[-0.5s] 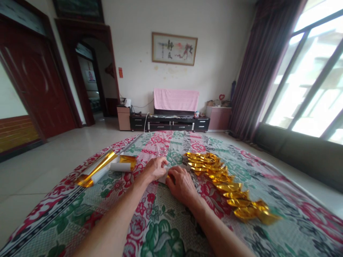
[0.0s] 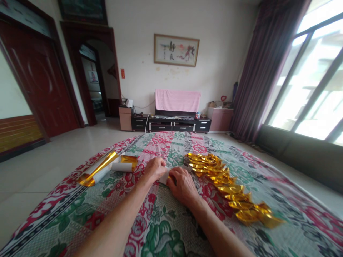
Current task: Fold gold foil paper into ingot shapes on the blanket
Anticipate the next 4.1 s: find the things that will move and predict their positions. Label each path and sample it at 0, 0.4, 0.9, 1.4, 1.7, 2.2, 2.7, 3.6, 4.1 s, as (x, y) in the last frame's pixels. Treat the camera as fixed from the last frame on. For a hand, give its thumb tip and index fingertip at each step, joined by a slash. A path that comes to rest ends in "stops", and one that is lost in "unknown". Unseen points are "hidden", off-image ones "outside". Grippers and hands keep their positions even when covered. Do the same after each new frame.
left hand: (163, 169)/(165, 166) (165, 170)/(167, 168) (166, 171)/(169, 171) (165, 171)/(169, 172) (166, 172)/(170, 173) stops

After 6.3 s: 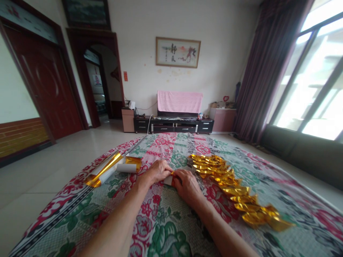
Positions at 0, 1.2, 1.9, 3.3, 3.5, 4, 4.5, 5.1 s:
left hand: (170, 172)/(174, 173) (169, 174)/(172, 176) (168, 172)/(170, 172) (171, 169)/(166, 170) (170, 169)/(166, 169) (160, 183)/(167, 176) (163, 179)/(168, 175) (161, 180)/(168, 179)

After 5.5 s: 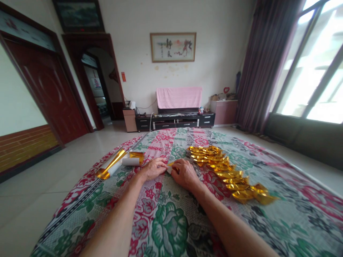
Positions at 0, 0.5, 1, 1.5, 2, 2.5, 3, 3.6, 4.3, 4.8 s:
left hand: (165, 168)/(167, 169) (168, 168)/(170, 168) (170, 168)/(171, 168) (170, 167)/(172, 167) (171, 167)/(172, 167) (170, 166)/(171, 169) (169, 168)/(171, 168) (169, 169)/(171, 169) (169, 169)/(171, 169) (168, 166)/(169, 162)

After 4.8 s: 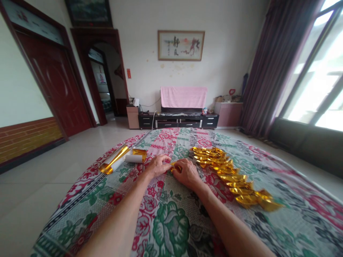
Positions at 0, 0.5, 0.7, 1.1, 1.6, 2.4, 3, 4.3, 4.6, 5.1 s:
left hand: (170, 166)/(171, 161) (171, 168)/(171, 158) (171, 169)/(171, 158) (171, 168)/(172, 166) (171, 169)/(172, 166) (168, 165)/(172, 165) (165, 164)/(171, 165) stops

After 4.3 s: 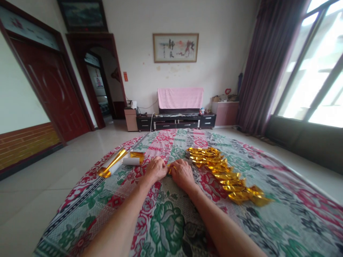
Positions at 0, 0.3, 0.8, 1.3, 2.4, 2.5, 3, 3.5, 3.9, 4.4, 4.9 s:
left hand: (167, 167)/(164, 168) (168, 168)/(165, 168) (167, 169)/(167, 168) (168, 170)/(171, 171) stops
right hand: (173, 167)/(172, 169) (175, 169)/(171, 168) (175, 170)/(171, 169) (176, 169)/(174, 169) (173, 176)/(169, 175) (171, 176)/(168, 176) (171, 175)/(169, 179) (170, 173)/(170, 177) (169, 172)/(170, 175) (171, 168)/(171, 171) (173, 168)/(173, 171)

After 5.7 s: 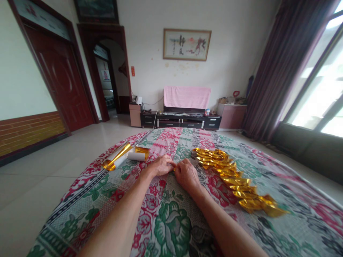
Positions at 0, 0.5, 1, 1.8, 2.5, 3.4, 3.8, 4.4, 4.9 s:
right hand: (179, 167)/(178, 171) (181, 167)/(178, 170) (180, 170)/(178, 172) (180, 170)/(179, 174) (179, 168)/(179, 173) (179, 169)/(178, 171) (177, 168)/(177, 172) (180, 170)/(176, 172) (188, 166)/(183, 160)

